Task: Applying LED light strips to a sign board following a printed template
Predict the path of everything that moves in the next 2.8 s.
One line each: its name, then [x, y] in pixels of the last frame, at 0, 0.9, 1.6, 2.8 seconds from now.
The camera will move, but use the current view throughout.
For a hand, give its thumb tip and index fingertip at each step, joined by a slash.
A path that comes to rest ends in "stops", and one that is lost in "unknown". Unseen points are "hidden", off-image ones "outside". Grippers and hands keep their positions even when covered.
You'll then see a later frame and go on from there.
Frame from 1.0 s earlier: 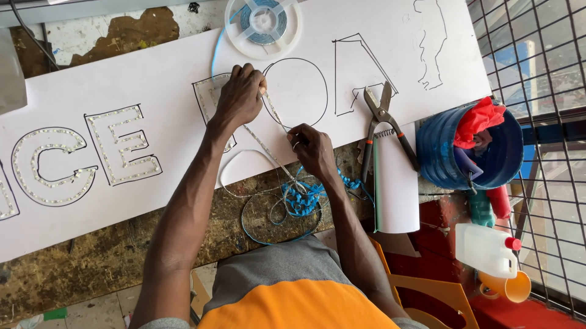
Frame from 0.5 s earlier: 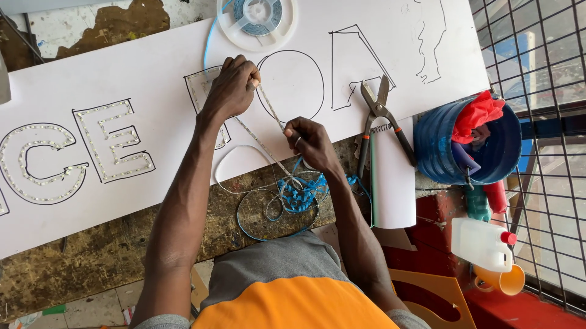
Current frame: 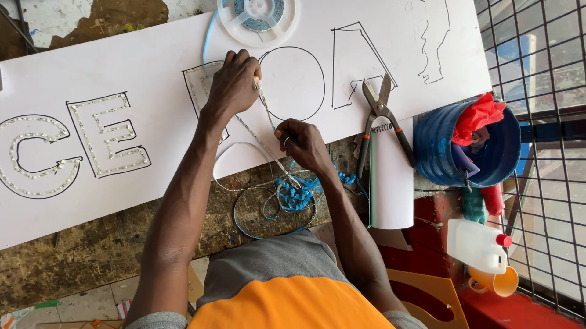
white LED light strip: [266, 106] [270, 116] [278, 118] [282, 117]
left hand: [250, 80]/[255, 80] [264, 101]/[260, 81] [262, 107]/[266, 96] [262, 122]/[275, 103]
right hand: [278, 132]/[277, 139] [293, 149]/[283, 143] [300, 145]/[295, 140] [299, 133]/[305, 136]

